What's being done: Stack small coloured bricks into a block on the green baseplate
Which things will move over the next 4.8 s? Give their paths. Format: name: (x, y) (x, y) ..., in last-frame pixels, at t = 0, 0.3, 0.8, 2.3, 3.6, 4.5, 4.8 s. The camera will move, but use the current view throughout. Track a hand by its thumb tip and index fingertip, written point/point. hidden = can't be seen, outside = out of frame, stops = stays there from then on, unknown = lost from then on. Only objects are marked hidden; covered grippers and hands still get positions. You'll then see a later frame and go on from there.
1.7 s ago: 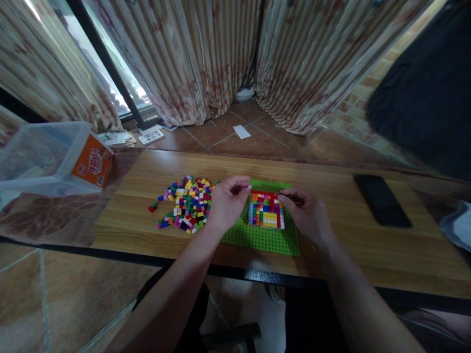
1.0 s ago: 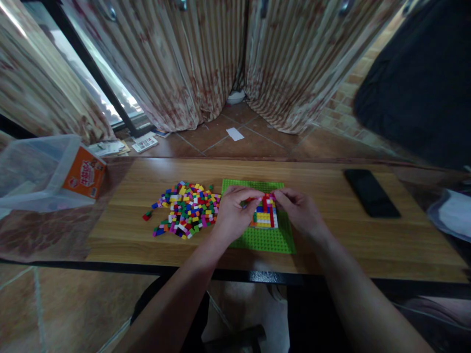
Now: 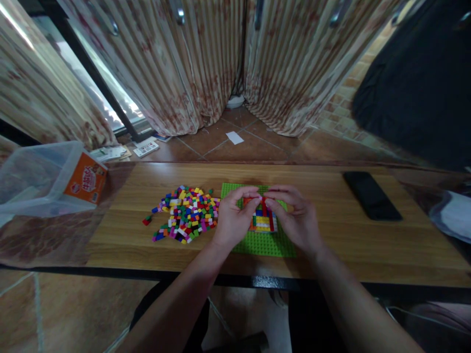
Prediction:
left hand: (258, 199)/(259, 191) (260, 200)/(259, 192) (258, 199)/(258, 192) (257, 205)/(261, 208) (224, 195)/(234, 191) (210, 204)/(219, 203) (209, 202)/(216, 204)

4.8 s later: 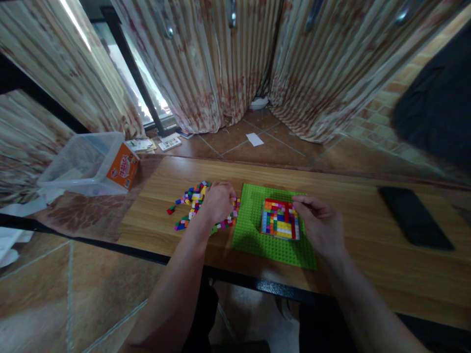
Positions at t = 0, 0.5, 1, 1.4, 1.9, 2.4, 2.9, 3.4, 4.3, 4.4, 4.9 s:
light pink brick: hidden (267, 200) (282, 205) (292, 200) (289, 204) (281, 207) (280, 208) (281, 207) (280, 208) stops
left hand: (229, 199)/(235, 202) (264, 201)/(269, 203) (280, 206)/(280, 206) (268, 198)/(274, 197) (260, 193)/(267, 193) (259, 194)/(266, 192) (259, 195)/(267, 194) stops
right hand: (293, 202)/(291, 201) (293, 203)/(289, 198) (284, 209)/(274, 205) (292, 204)/(285, 196) (288, 207)/(284, 204) (280, 209)/(280, 205) (278, 208)/(279, 205) (280, 208)/(281, 205) (282, 207)/(279, 207) (282, 207)/(280, 206) (279, 206)/(281, 200)

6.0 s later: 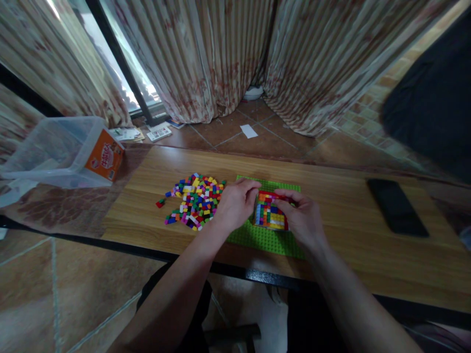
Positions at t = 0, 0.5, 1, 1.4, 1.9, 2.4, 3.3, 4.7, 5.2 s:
small yellow brick: hidden (261, 189) (274, 193) (285, 195) (299, 199) (293, 203) (288, 203) (291, 199) (291, 199)
left hand: (255, 190)/(263, 189) (258, 192)/(268, 186) (273, 201)/(275, 186) (277, 202)/(278, 189) (262, 192)/(265, 187) (260, 192)/(266, 188) (259, 192)/(265, 188) (242, 191)/(247, 186) (220, 199)/(227, 200)
right hand: (272, 198)/(273, 193) (298, 188)/(297, 185) (276, 204)/(265, 197) (274, 205)/(268, 203) (297, 201)/(295, 200) (293, 205)/(292, 204) (290, 205)/(292, 202) (298, 194)/(296, 194) (299, 194)/(298, 193)

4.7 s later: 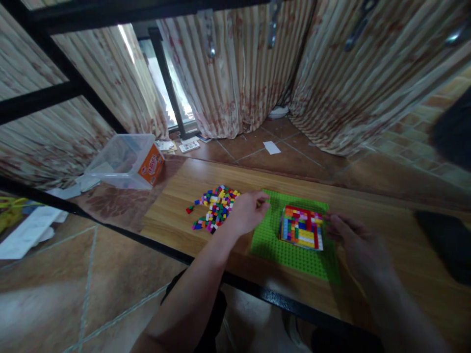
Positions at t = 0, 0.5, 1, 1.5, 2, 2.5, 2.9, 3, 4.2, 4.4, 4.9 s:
small red brick: hidden hidden hidden hidden (309, 221) (318, 217) (321, 220) (319, 220) (316, 218) stops
small orange brick: hidden hidden hidden (291, 208) (307, 213) (305, 213) (286, 200) (286, 201) (287, 203) (287, 203) (293, 206)
small yellow brick: hidden hidden hidden (285, 206) (297, 213) hidden hidden hidden hidden hidden hidden
left hand: (266, 206)/(271, 202) (244, 211)/(250, 213) (249, 206)/(253, 208) (295, 213)/(292, 207) (312, 221)/(302, 217) (308, 217)/(300, 217) (290, 204)/(284, 209) (290, 204)/(284, 209) (288, 207)/(285, 210) (288, 207)/(286, 210) (293, 210)/(290, 213)
right hand: (327, 216)/(325, 216) (328, 216)/(327, 215) (331, 215)/(329, 213) (306, 222)/(302, 216) (309, 219)/(305, 215) (321, 219)/(315, 219) (326, 224)/(318, 222) (321, 225)/(315, 223) (315, 216)/(320, 218) stops

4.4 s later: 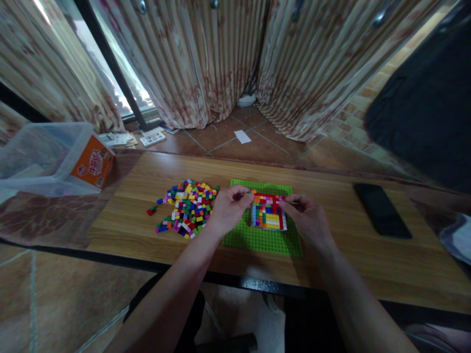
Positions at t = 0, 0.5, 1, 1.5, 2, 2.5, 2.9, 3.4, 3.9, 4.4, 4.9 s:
small orange brick: (253, 192) (258, 194) (268, 200) (272, 201) (283, 204) (282, 205) (281, 203) (281, 202) (280, 203) hidden hidden
small yellow brick: hidden hidden (259, 202) (259, 202) (250, 196) (250, 196) (249, 196) (250, 196) (255, 198) (263, 202) (271, 205)
small green brick: hidden hidden (264, 202) (264, 201) (254, 195) (255, 195) (254, 195) (254, 195) (260, 197) (268, 201) (268, 202)
left hand: (254, 196)/(253, 199) (259, 198)/(257, 201) (264, 206)/(267, 206) (263, 205)/(264, 207) (253, 198)/(257, 199) (253, 198)/(256, 198) (253, 198)/(256, 198) (253, 199)/(255, 198) (259, 202)/(261, 200) (266, 206)/(270, 202) (268, 207)/(271, 207)
right hand: (277, 200)/(284, 203) (276, 200)/(284, 204) (273, 204)/(266, 199) (276, 203)/(270, 203) (290, 207)/(286, 208) (283, 207)/(283, 209) (285, 206)/(285, 211) (279, 199)/(281, 206) (282, 198)/(284, 207) (272, 206)/(266, 205) (274, 208)/(267, 207)

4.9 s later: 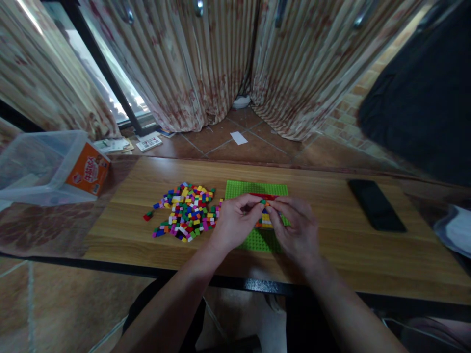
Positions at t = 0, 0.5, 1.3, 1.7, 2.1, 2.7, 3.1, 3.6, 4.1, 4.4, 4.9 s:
small yellow brick: (267, 205) (284, 205) (281, 206) (280, 205) (279, 205) (279, 205) (279, 205) (279, 205) hidden hidden hidden
small green brick: (263, 202) (253, 194) (253, 195) (253, 195) (254, 194) (254, 194) (255, 195) (258, 199) (264, 204) stops
left hand: (264, 207)/(267, 207) (251, 198)/(255, 198) (251, 198)/(256, 197) (251, 199)/(256, 197) (250, 199)/(255, 197) (251, 199)/(255, 197) (253, 200)/(258, 198) (256, 203)/(260, 198) (261, 209)/(267, 198) (262, 210)/(268, 204) (261, 210)/(267, 203)
right hand: (269, 208)/(263, 207) (288, 206)/(284, 208) (284, 207)/(281, 209) (283, 206)/(280, 210) (287, 201)/(284, 201) (279, 199)/(277, 200) (277, 199)/(275, 199) (283, 199)/(278, 198) (268, 208)/(261, 204) (267, 208)/(261, 208) (268, 209)/(264, 207)

